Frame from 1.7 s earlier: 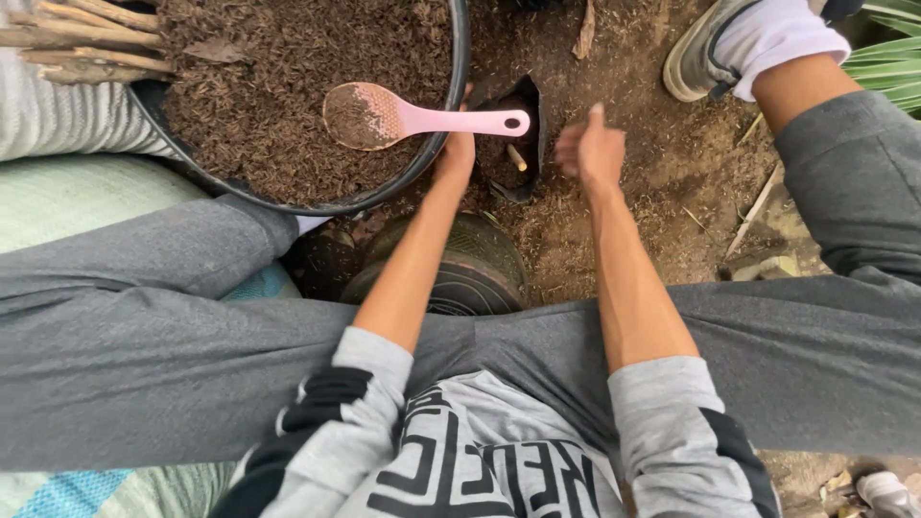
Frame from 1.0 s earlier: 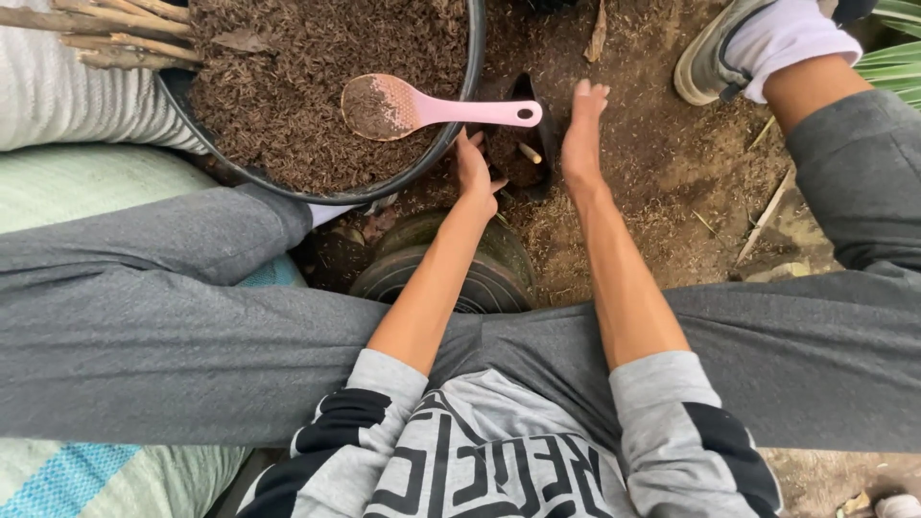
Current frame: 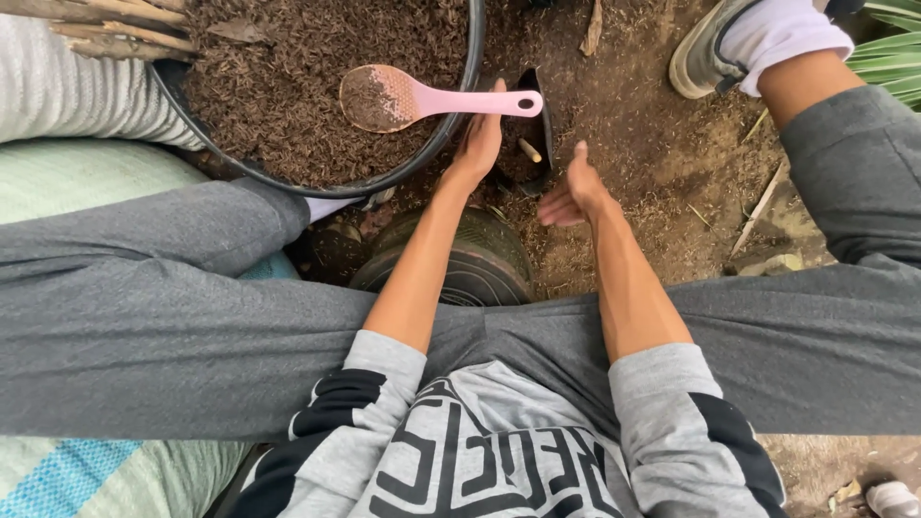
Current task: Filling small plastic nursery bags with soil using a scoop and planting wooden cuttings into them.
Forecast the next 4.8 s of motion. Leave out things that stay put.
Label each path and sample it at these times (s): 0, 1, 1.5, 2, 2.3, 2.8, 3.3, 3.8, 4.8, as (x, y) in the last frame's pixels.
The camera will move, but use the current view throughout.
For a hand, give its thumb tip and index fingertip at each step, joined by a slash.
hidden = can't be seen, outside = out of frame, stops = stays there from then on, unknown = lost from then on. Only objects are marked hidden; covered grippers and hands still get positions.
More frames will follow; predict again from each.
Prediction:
pink plastic scoop: (427, 101) (427, 101) (427, 101) (427, 101) (427, 101) (427, 101) (427, 101) (427, 101) (447, 82)
left hand: (501, 91)/(504, 77) (475, 111)/(462, 131) (488, 111)/(473, 121) (481, 63)/(485, 54) (508, 69)/(519, 57) (469, 122)/(463, 118) (472, 133)/(493, 149) (471, 124)/(484, 147) (479, 116)/(468, 138)
right hand: (589, 140)/(541, 199) (636, 100)/(590, 124) (578, 79)/(603, 100) (598, 111)/(574, 156) (582, 118)/(533, 159) (619, 54)/(572, 72) (567, 67)/(526, 82) (577, 81)/(571, 117) (470, 99)/(477, 72)

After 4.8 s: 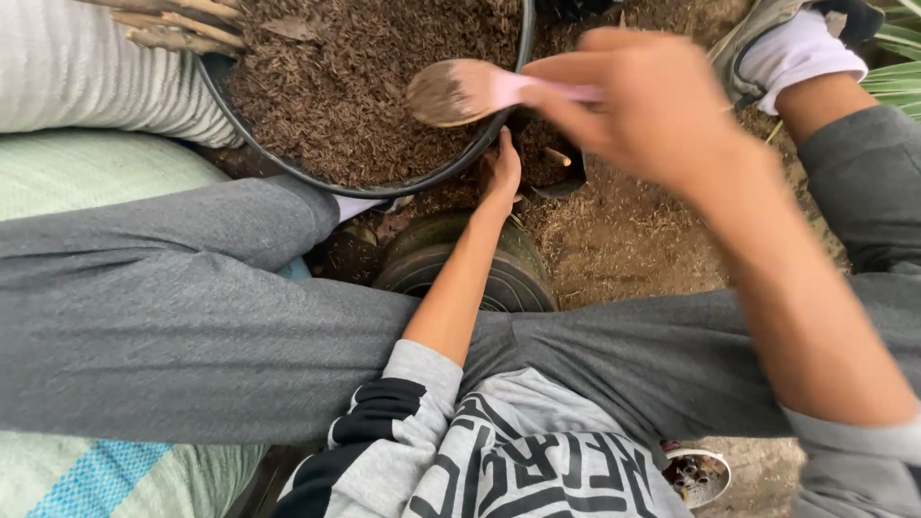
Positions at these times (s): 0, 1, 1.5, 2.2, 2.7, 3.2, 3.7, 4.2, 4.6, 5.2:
pink plastic scoop: (501, 89) (579, 160) (557, 125) (476, 64) (405, 10) outside (459, 50) (554, 29) (647, 96) (584, 123)
small black nursery bag with soil and a cutting: (550, 158) (551, 138) (539, 146) (532, 138) stops
left hand: (502, 127)/(486, 149) (525, 109)/(546, 152) (493, 128)/(534, 159) (273, 186)/(312, 175) (317, 205)/(325, 205) (320, 204)/(332, 206) (337, 191)/(342, 188) (556, 187)/(560, 193) (621, 191)/(567, 149) (623, 202)/(595, 154)
right hand: (530, 104)/(535, 80) (599, 157)/(633, 181) (612, 121)/(619, 129) unknown

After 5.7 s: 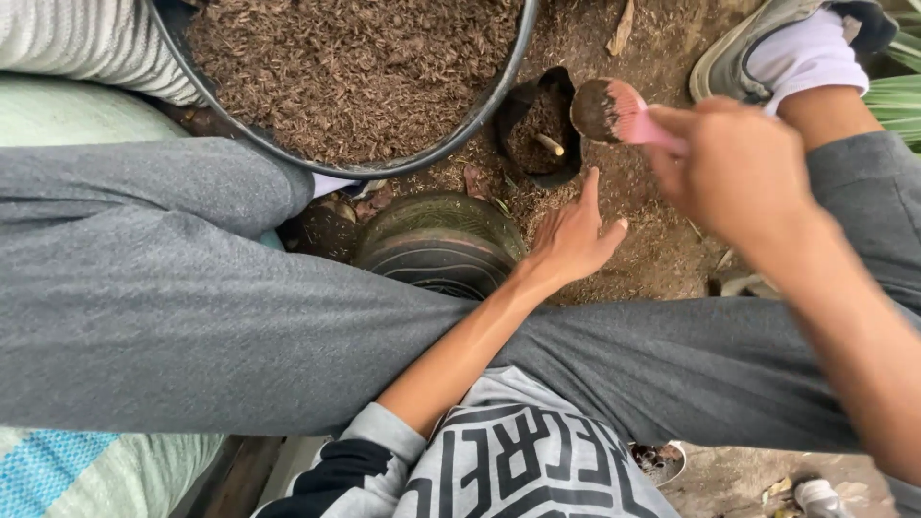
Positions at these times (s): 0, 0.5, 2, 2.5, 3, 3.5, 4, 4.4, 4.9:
pink plastic scoop: (638, 122) (514, 15) (667, 143) (607, 194) (585, 184) (554, 178) (597, 173) (569, 122) (616, 122)
left hand: (622, 221)/(591, 170) (464, 181)/(443, 159) (596, 228)/(559, 175) (582, 259)/(546, 212) (509, 183)/(502, 184) (507, 198)/(488, 172) (511, 190)/(492, 141) (524, 178)/(491, 129) (509, 158)/(485, 118)
right hand: (659, 140)/(651, 121) (505, 16)/(545, 29) (663, 172)/(668, 126) (623, 217)/(615, 184) (600, 192)/(595, 183) (578, 194)/(595, 228) (623, 191)/(627, 186) (585, 140)/(639, 145) (646, 134)/(632, 117)

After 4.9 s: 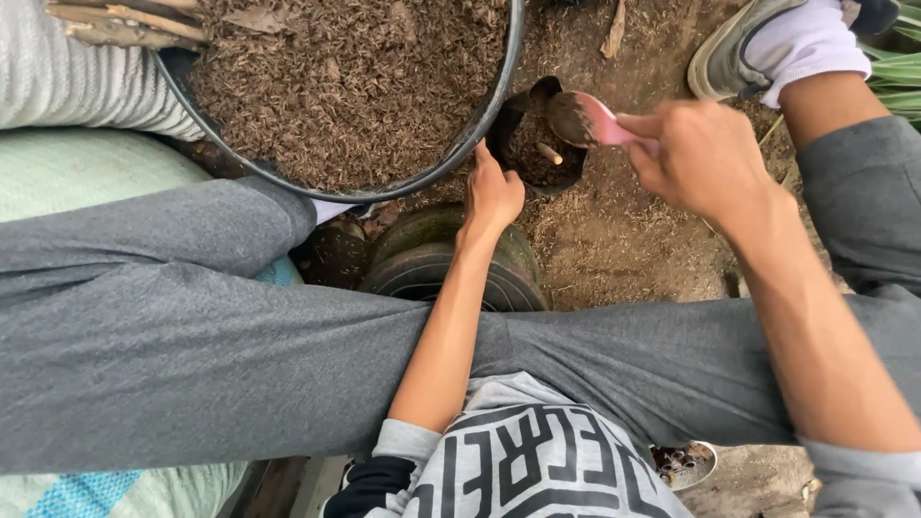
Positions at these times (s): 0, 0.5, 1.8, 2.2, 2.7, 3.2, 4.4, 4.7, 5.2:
pink plastic scoop: (607, 128) (586, 168) (717, 68) (408, 102) (447, 73) stops
small black nursery bag with soil and a cutting: (538, 140) (538, 140) (543, 133) (562, 105) (547, 136) (594, 121) outside stops
left hand: (504, 172)/(478, 135) (506, 151)/(497, 139) (526, 54)/(526, 80) (528, 61)/(539, 54) (535, 106)/(517, 109) (570, 91)/(553, 100) outside (709, 0)/outside (599, 44)/(608, 22)
right hand: (634, 143)/(620, 126) (604, 191)/(596, 175) (737, 96)/(740, 65) (445, 118)/(445, 110) (606, 107)/(647, 144) (648, 136)/(663, 134) outside outside outside

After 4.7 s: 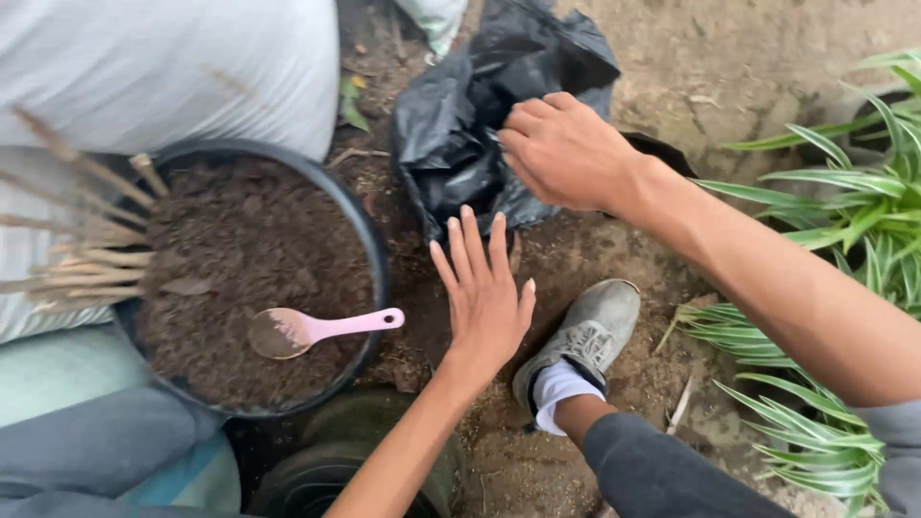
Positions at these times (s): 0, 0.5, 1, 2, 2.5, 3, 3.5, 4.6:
small black nursery bag: hidden hidden (520, 247) outside outside outside (31, 387) (40, 325)
left hand: (528, 284)/(496, 220) (459, 297)/(464, 283) (430, 330)/(430, 311) outside outside outside outside (39, 385)/outside
right hand: (511, 158)/(518, 149) (488, 217)/(490, 187) (470, 206)/(504, 223) outside/(71, 467) (108, 392)/(84, 378) (12, 368)/(43, 346) (82, 367)/(118, 374) (281, 297)/(341, 283)

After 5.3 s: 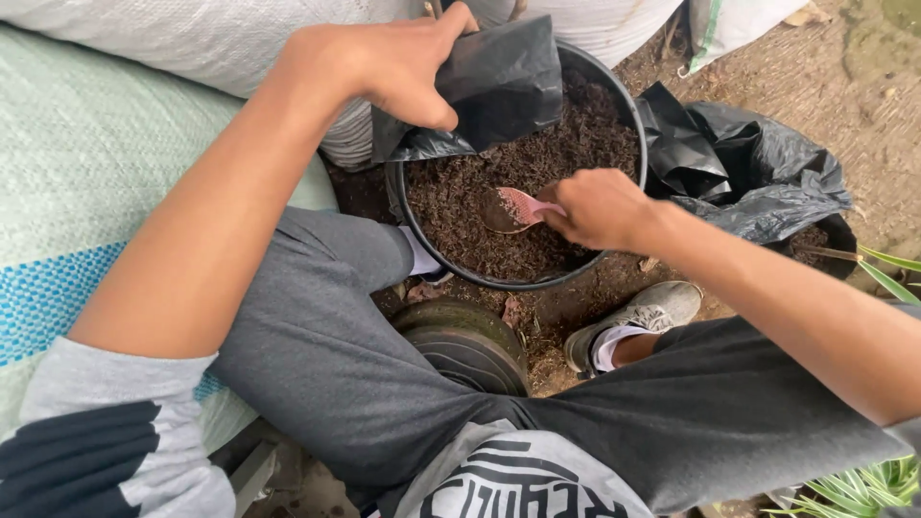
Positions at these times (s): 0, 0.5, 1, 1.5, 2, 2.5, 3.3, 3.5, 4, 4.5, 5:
pink plastic scoop: (534, 210) (603, 93) (625, 118) (619, 184) (585, 206) (620, 201) (676, 202) (637, 196) (588, 160) (625, 205) (560, 231)
small black nursery bag: (482, 91) (481, 92) (496, 106) (507, 105) (493, 139) (497, 136) (534, 144) (558, 157) (519, 153) (498, 126) (517, 134)
left hand: (445, 125)/(463, 44) (444, 131)/(440, 58) (457, 132)/(427, 103) (472, 137)/(464, 103) (455, 175)/(483, 81) (433, 185)/(456, 97) (482, 202)/(501, 113) (505, 210)/(525, 132) (464, 175)/(483, 123) (455, 145)/(460, 43) (465, 154)/(494, 52)
right hand: (548, 210)/(560, 216) (630, 114)/(656, 128) (655, 154)/(663, 151) (621, 195)/(639, 234) (594, 203)/(602, 236) (624, 189)/(622, 224) (677, 179)/(698, 227) (642, 180)/(661, 217) (615, 160)/(626, 177) (632, 200)/(650, 210) (561, 229)/(556, 231)

